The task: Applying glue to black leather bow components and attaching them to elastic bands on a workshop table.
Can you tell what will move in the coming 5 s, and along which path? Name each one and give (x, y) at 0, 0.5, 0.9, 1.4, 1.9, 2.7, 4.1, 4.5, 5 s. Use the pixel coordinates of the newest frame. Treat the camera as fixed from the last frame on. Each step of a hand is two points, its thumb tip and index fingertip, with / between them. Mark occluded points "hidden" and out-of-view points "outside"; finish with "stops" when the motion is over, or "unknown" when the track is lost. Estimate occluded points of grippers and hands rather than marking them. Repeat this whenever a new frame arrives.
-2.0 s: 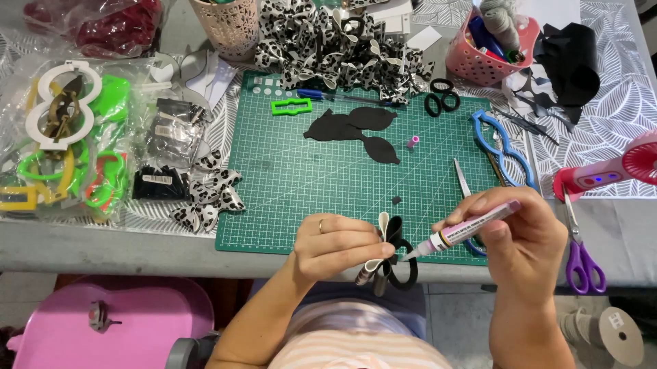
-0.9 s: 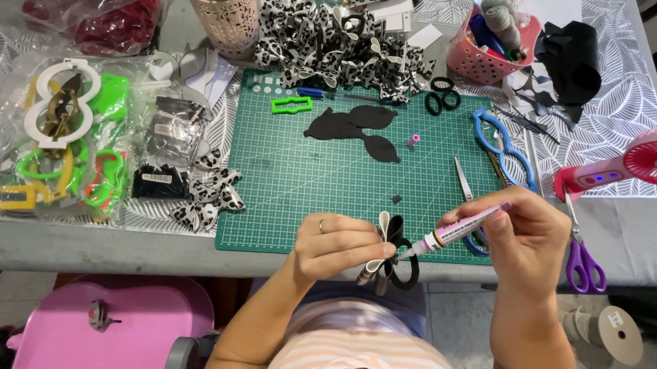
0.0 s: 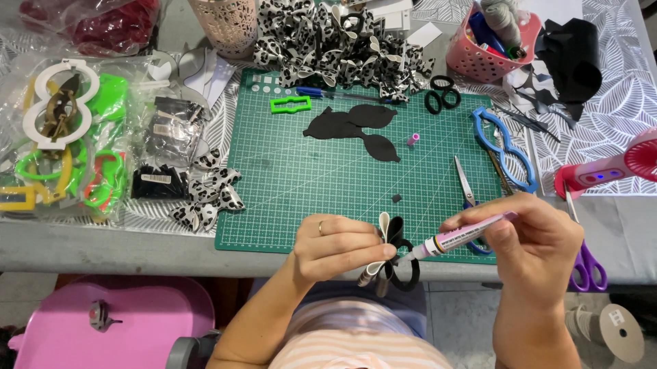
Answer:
leopard-print bow with black elastic band: (388, 257) (389, 256) (390, 256) (359, 237) (362, 230) (371, 225) (348, 217) (314, 227) (313, 229)
pink and white glue tube: (459, 235) (462, 233) (476, 226) (443, 186) (421, 190) (421, 190) (421, 190) (421, 190) (420, 179)
left hand: (388, 241)/(390, 247) (388, 242)/(391, 246) (386, 241)/(390, 246) (373, 234)/(367, 227) (367, 234)/(368, 224) (377, 226)/(380, 219) (357, 224)/(359, 209) (326, 230)/(324, 221) (321, 234)/(319, 218)
right hand: (491, 222)/(468, 215) (494, 223)/(475, 215) (530, 215)/(504, 208) (470, 192)/(466, 189) (453, 206)/(457, 195) (395, 233)/(408, 217) (423, 225)/(434, 217) (439, 199)/(440, 186) (418, 185)/(421, 173)

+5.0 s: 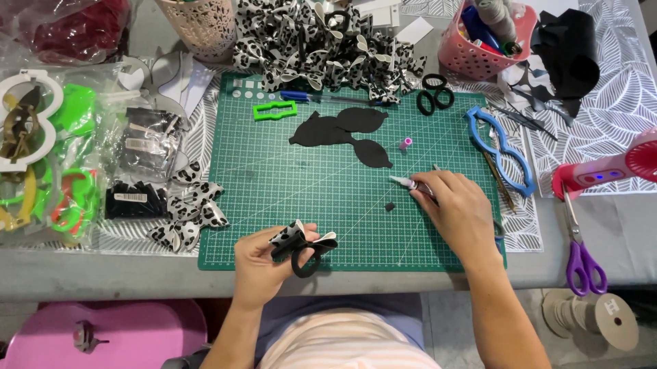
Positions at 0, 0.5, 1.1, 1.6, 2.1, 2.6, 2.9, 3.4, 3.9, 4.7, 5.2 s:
leopard-print bow with black elastic band: (303, 246) (310, 245) (353, 170) (356, 134) (357, 148) (353, 144) (353, 144) (350, 142) stops
small black leather scrap: (389, 206) (389, 208) (535, 81) hidden hidden hidden hidden hidden hidden hidden hidden
left hand: (311, 251)/(309, 235) (320, 248)/(319, 234) (357, 181)/(358, 165) (365, 149)/(363, 128) (365, 158)/(364, 135) (361, 157)/(359, 131) (360, 155)/(358, 132) (360, 153)/(357, 132) (362, 153)/(359, 132) (360, 151)/(356, 130) (358, 149)/(355, 128)
right hand: (413, 192)/(416, 179) (390, 213)/(395, 205) (536, 92)/(535, 84) (434, 141)/(430, 141) (399, 164)/(395, 163) (395, 165)/(393, 164) (394, 166)/(392, 163) (398, 171)/(409, 172) (396, 169)/(408, 176) (388, 179)/(398, 180) (390, 177)/(398, 180)

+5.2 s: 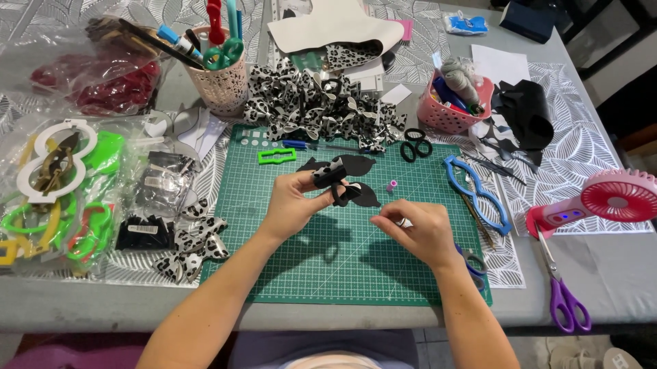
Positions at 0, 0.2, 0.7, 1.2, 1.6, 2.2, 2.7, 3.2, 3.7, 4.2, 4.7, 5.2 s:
right hand: (375, 216)/(382, 219) (374, 217)/(381, 220) (374, 217)/(381, 220) (374, 217)/(381, 220) (375, 217)/(381, 220) (375, 217)/(381, 220) (374, 218)/(381, 221) (380, 212)/(422, 162) (414, 203)/(505, 173) (377, 215)/(374, 211) (394, 209)/(436, 163) (380, 217)/(394, 214)

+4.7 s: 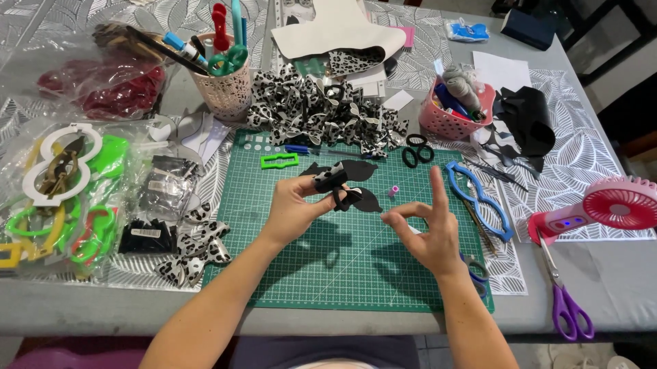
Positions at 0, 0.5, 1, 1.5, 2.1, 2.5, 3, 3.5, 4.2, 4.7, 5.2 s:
right hand: (395, 214)/(437, 168) (382, 222)/(395, 219) (380, 224)/(390, 231) (384, 225)/(395, 233) (387, 222)/(393, 229) (381, 224)/(388, 232) (377, 225)/(383, 228) (378, 223)/(378, 224) (390, 222)/(476, 182) (393, 221)/(481, 184) (393, 218)/(476, 182)

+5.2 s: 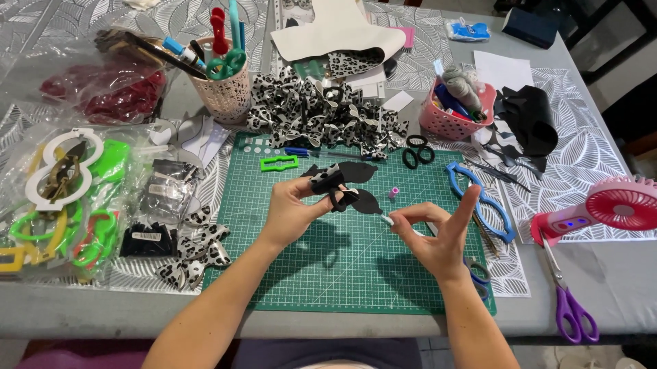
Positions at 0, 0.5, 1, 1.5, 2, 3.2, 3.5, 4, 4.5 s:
leopard-print bow with black elastic band: (335, 188) (335, 188) (335, 188) (334, 188) (340, 197) (351, 204) (354, 205) (370, 203) (365, 210)
left hand: (344, 198)/(339, 181) (345, 199)/(341, 182) (345, 199)/(340, 182) (344, 197)/(339, 183) (355, 203)/(351, 192) (364, 209)/(360, 198) (366, 214)/(363, 198) (354, 198)/(360, 195) (356, 219)/(362, 193)
right hand: (393, 219)/(475, 182) (393, 219)/(477, 182) (407, 216)/(462, 168) (390, 220)/(381, 214) (371, 219)/(374, 191) (362, 224)/(367, 208) (366, 221)/(372, 210) (388, 207)/(390, 207) (394, 208)/(401, 189)

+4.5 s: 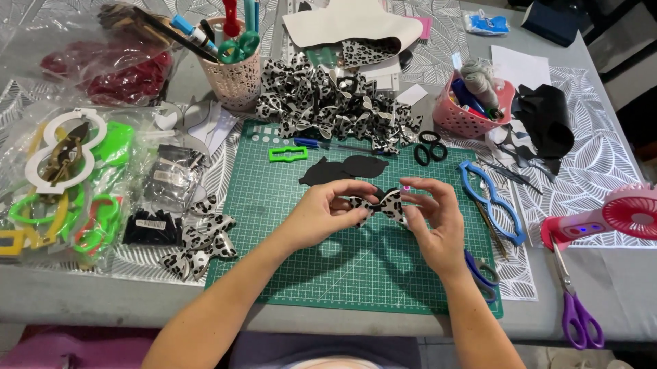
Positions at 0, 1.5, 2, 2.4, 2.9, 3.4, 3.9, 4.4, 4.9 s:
leopard-print bow with black elastic band: (380, 206) hidden hidden (258, 129) stops
pink and white glue tube: (421, 230) (421, 230) (419, 229) (426, 228) (403, 251) (413, 254) (419, 264) (426, 261) (436, 261)
black leather double-leaf bow cutout: (344, 169) (344, 169) (344, 169) (344, 169) (344, 169) (344, 169) (343, 168) (326, 184) (357, 260)
left hand: (368, 215)/(375, 189) (271, 128)/(266, 122) (310, 132)/(301, 135) (394, 232)/(402, 223) (412, 241)/(418, 230) (360, 216)/(368, 196) (308, 178)/(316, 172) (323, 173)/(323, 171) (328, 280)/(343, 280)
right hand: (408, 206)/(416, 185) (449, 210)/(449, 207) (412, 234)/(414, 220) (420, 231)/(425, 216) (410, 247)/(397, 233) (412, 256)/(401, 236) (419, 266)/(409, 246) (432, 265)/(419, 243) (435, 264)/(443, 252)

